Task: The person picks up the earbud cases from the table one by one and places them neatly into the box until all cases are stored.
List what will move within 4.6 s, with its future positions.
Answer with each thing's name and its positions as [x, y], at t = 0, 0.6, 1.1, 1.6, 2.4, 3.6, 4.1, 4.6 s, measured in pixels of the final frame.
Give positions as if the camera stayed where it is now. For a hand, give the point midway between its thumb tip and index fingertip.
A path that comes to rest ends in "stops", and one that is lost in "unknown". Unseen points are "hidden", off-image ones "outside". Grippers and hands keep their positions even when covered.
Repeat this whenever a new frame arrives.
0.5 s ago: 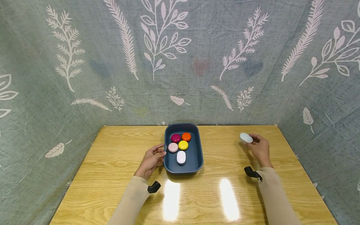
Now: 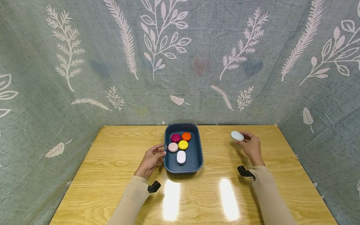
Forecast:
pale blue oval earbud case: [237, 136] [225, 135] [217, 134] [209, 136] [197, 140] [177, 152] [174, 154] [173, 157]
right hand: [235, 138] [223, 137] [215, 136] [205, 137] [194, 142] [173, 154] [170, 156] [169, 158]

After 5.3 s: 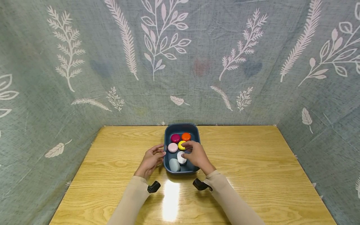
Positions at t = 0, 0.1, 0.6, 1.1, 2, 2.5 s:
right hand: [178, 151] [180, 150] [194, 144] [207, 142] [225, 143] [233, 146]

